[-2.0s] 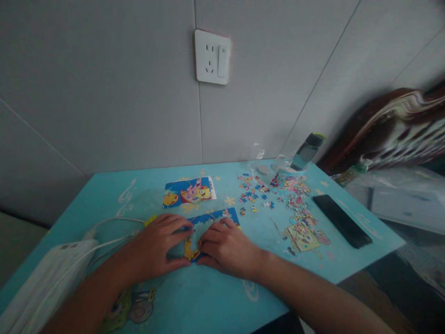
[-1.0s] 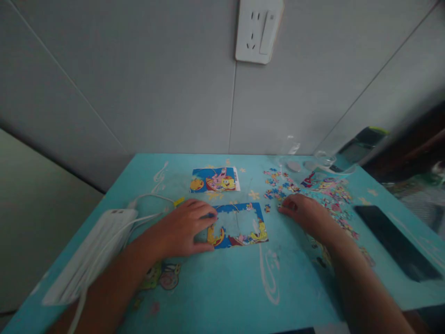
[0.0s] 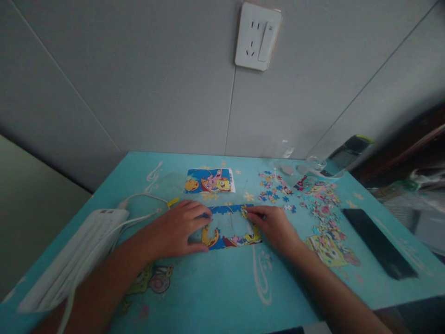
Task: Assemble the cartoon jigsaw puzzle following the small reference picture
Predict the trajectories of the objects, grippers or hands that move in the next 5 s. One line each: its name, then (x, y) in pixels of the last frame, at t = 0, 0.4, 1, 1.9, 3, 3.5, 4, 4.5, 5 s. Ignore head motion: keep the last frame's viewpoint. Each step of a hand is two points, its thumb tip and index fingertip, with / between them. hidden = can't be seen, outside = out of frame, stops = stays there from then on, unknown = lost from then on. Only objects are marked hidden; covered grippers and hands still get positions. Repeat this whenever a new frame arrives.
small yellow and blue jigsaw piece: (245, 212) (246, 213) (250, 223) (252, 221) (252, 219) (255, 215) (249, 220) (262, 211) (261, 210)
left hand: (207, 248)/(214, 223) (207, 249)/(213, 224) (206, 247)/(213, 223) (205, 248)/(212, 223) (206, 247)/(212, 223) (205, 247)/(212, 223) (200, 244)/(210, 222) (198, 239)/(210, 224) (202, 244)/(211, 224)
right hand: (248, 215)/(242, 210) (251, 213)/(245, 210) (255, 225)/(249, 227) (256, 222)/(251, 222) (256, 217)/(255, 223) (257, 216)/(253, 215) (251, 224)/(249, 222) (271, 212)/(267, 213) (273, 213)/(271, 216)

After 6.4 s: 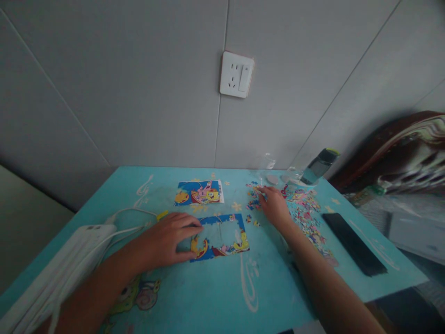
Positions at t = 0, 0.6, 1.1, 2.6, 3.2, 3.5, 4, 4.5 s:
small multicolored jigsaw piece: hidden hidden (268, 197) (240, 224) (241, 226) (242, 222) (245, 224) (244, 226)
right hand: (261, 195)/(256, 190) (256, 192)/(255, 191) (271, 201)/(267, 198) (244, 225)/(240, 225) (245, 224)/(241, 223) (246, 221)/(241, 222) (250, 224)/(242, 221) (244, 227)/(246, 227)

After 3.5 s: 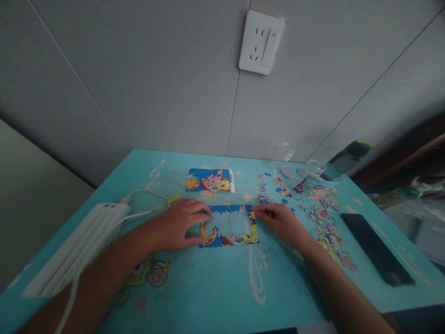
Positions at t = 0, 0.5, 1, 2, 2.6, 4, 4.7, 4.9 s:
small multicolored jigsaw piece: (253, 214) (255, 216) (255, 219) (281, 195) hidden hidden hidden hidden
small yellow patterned jigsaw piece: hidden hidden hidden hidden (285, 194) (241, 227) stops
left hand: (204, 241)/(213, 221) (204, 241)/(213, 222) (204, 241)/(213, 223) (201, 239)/(211, 222) (200, 239)/(211, 222) (204, 241)/(214, 222) (205, 241)/(208, 223) (205, 241)/(204, 227)
right hand: (257, 213)/(252, 213) (262, 217)/(253, 213) (256, 219)/(257, 219) (284, 198)/(280, 197) (287, 197)/(284, 196) (249, 227)/(241, 227) (245, 229)/(239, 228) (245, 228)/(241, 229)

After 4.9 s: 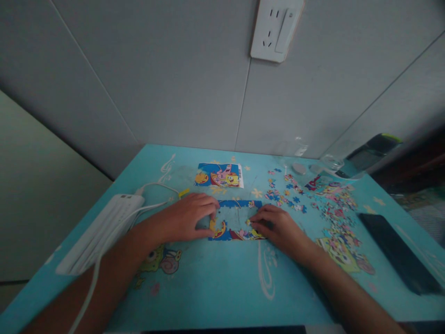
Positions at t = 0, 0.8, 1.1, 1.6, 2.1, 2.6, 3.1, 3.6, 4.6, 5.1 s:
small yellow patterned jigsaw piece: (249, 222) (260, 216) (261, 212) (257, 209) (255, 211) (254, 217) (254, 215) (253, 217) (256, 226) (256, 227)
right hand: (254, 224)/(250, 224) (265, 214)/(262, 216) (265, 210)/(262, 213) (265, 207)/(260, 206) (259, 214)/(254, 209) (260, 216)/(255, 216) (256, 220)/(253, 212) (255, 221)/(253, 215) (261, 236)/(256, 224) (259, 234)/(257, 224)

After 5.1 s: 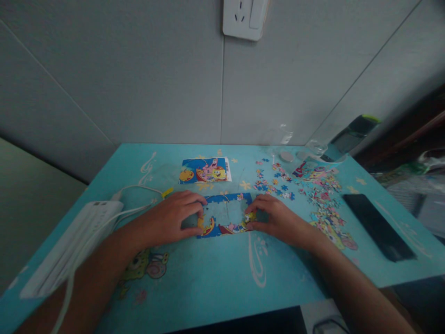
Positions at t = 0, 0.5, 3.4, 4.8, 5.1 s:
right hand: (248, 226)/(246, 216) (249, 223)/(246, 214) (352, 214)/(347, 214) unknown

